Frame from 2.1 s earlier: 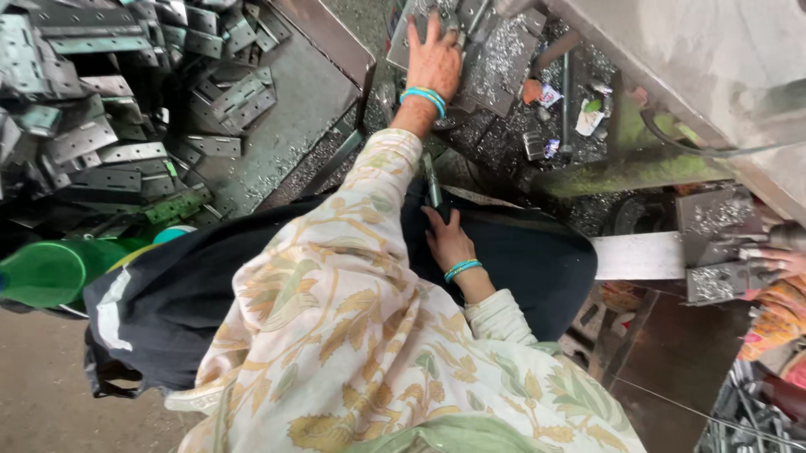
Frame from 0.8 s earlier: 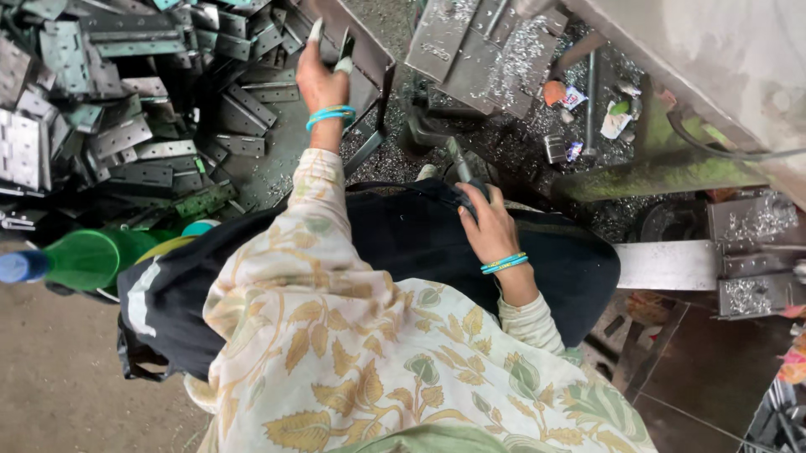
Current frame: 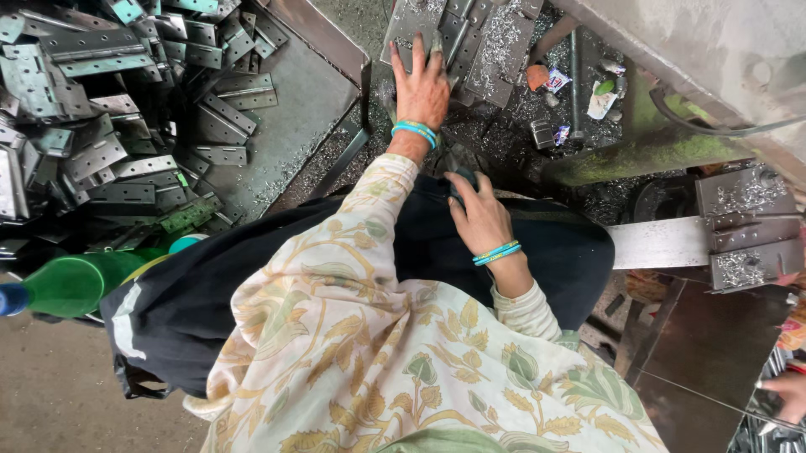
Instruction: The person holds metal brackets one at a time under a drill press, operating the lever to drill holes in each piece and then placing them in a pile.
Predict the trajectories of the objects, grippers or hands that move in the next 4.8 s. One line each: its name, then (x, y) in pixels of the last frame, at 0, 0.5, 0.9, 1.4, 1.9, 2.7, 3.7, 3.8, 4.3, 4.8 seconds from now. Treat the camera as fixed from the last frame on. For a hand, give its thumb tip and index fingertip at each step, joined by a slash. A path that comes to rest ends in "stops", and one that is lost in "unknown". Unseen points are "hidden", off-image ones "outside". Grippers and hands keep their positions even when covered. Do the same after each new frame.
drill press lever with black grip: (447, 157) (440, 176) (443, 158) (449, 169) (436, 177) (444, 160) (447, 151) (445, 153) (451, 150) (451, 150)
steel hinge bracket: (458, 45) (451, 37) (458, 37) (463, 29) (455, 19) (462, 13) (442, 71) (442, 71) (482, 79) (448, 48)
left hand: (440, 84)/(432, 78) (448, 84)/(441, 80) (446, 81)/(440, 77) (447, 73)/(446, 58) (446, 59)/(447, 40) (450, 58)/(452, 40) (428, 110)/(425, 96) (427, 106)/(426, 92) (439, 80)/(451, 62) (438, 91)/(437, 67)
right hand: (451, 200)/(448, 173) (445, 225)/(442, 196) (457, 195)/(456, 173) (446, 217)/(448, 189) (439, 226)/(437, 198) (453, 211)/(451, 184) (446, 198)/(445, 169) (445, 198)/(449, 165) (508, 86)/(520, 62) (466, 99)/(462, 71)

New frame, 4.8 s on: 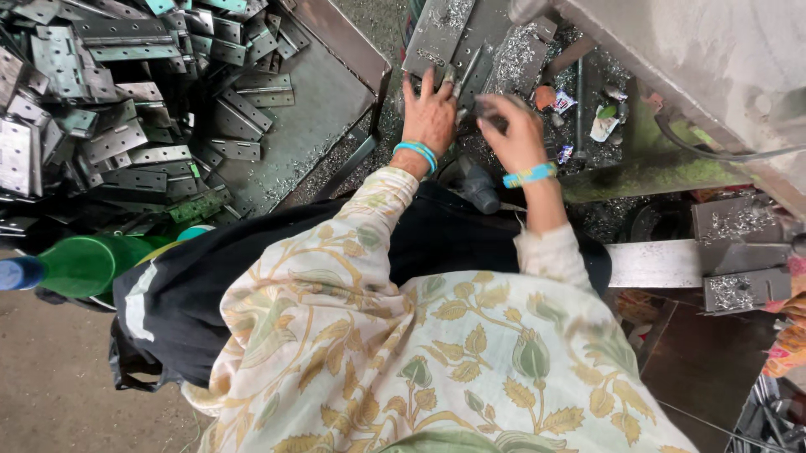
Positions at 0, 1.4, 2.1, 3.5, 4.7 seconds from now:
drill press lever with black grip: (463, 170) (457, 179) (445, 192) (448, 179) (459, 180)
steel hinge bracket: (467, 76) (484, 42) (489, 32) (497, 25) (497, 25)
steel hinge bracket: (242, 117) (242, 117) (242, 117) (301, 136) (479, 76)
left hand: (451, 113)/(452, 91) (461, 77)/(464, 63) (468, 70)/(469, 54) (312, 133)/(313, 109) (450, 77)/(450, 34)
right hand: (480, 124)/(478, 97) (458, 230)/(459, 202) (444, 244)/(438, 215) (453, 235)/(450, 205) (456, 234)/(458, 205)

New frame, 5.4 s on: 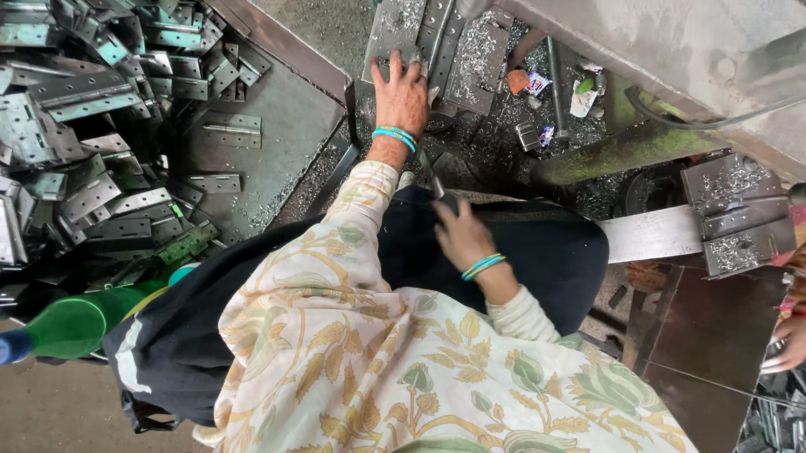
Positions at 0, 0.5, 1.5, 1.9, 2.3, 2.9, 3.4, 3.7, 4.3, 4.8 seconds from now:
drill press lever with black grip: (435, 180) (432, 172) (432, 176) (423, 186) (433, 167) (438, 163) (438, 163) (437, 159) (424, 185) (429, 186)
steel hinge bracket: (437, 45) (434, 41) (436, 30) (440, 25) (428, 66) (438, 88) (431, 71) (428, 65) (432, 50) (439, 39)
left hand: (420, 92)/(418, 76) (422, 82)/(424, 61) (430, 66)/(425, 52) (428, 61)/(428, 43) (415, 110)/(413, 99) (425, 105)/(421, 86) (423, 89)/(414, 61) (419, 98)/(417, 82) (421, 88)/(422, 70) (420, 77)/(424, 56)
right hand: (438, 229)/(436, 204) (439, 221)/(435, 196) (437, 222)/(434, 197) (425, 240)/(419, 213) (435, 210)/(433, 186) (475, 144)/(490, 109) (445, 109)/(441, 92) (446, 175)/(443, 142) (423, 236)/(420, 207) (425, 229)/(423, 205)

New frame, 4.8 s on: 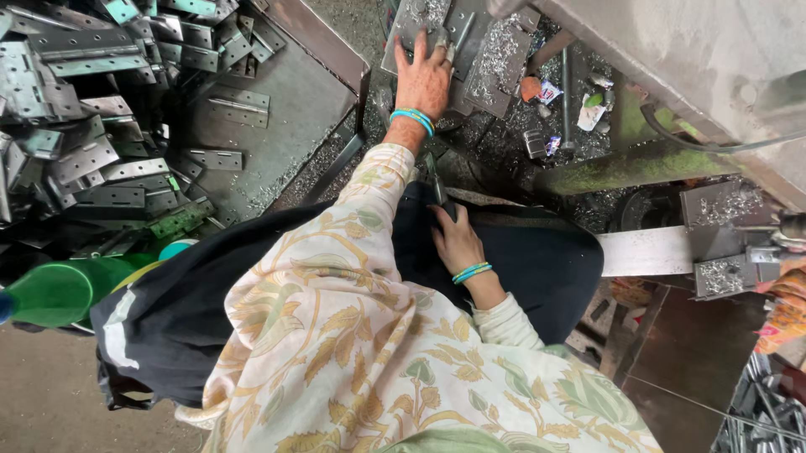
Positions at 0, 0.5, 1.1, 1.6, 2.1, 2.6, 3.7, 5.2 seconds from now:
drill press lever with black grip: (437, 185) (442, 177) (438, 181) (445, 170) (439, 178) (431, 173) (442, 167) (441, 165)
steel hinge bracket: (462, 39) (460, 36) (461, 30) (471, 17) (428, 43) (464, 15) stops
steel hinge bracket: (239, 107) (239, 107) (239, 107) (239, 107) (239, 107) (233, 103) (309, 47) (444, 70)
left hand: (439, 75)/(445, 54) (441, 72)/(448, 50) (443, 62)/(447, 44) (452, 62)/(453, 46) (394, 65)/(395, 38) (251, 112)/(250, 105) (307, 63)/(296, 7) (428, 97)/(430, 77)
right hand: (432, 228)/(431, 204) (441, 220)/(440, 199) (438, 230)/(437, 208) (449, 217)/(448, 193) (438, 226)/(437, 199) (437, 220)/(433, 194) (444, 216)/(442, 191) (442, 208)/(441, 181)

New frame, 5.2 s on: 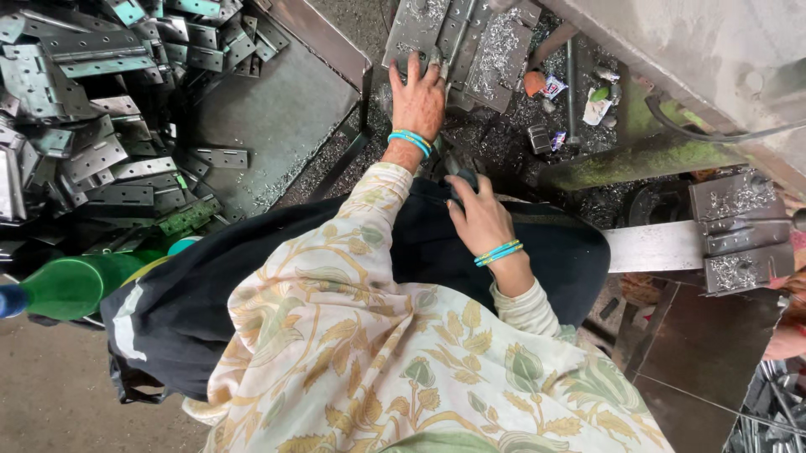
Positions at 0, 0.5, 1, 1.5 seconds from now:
left hand: (436, 92)/(438, 73) (438, 92)/(438, 76) (436, 97)/(435, 81) (430, 121)/(432, 95)

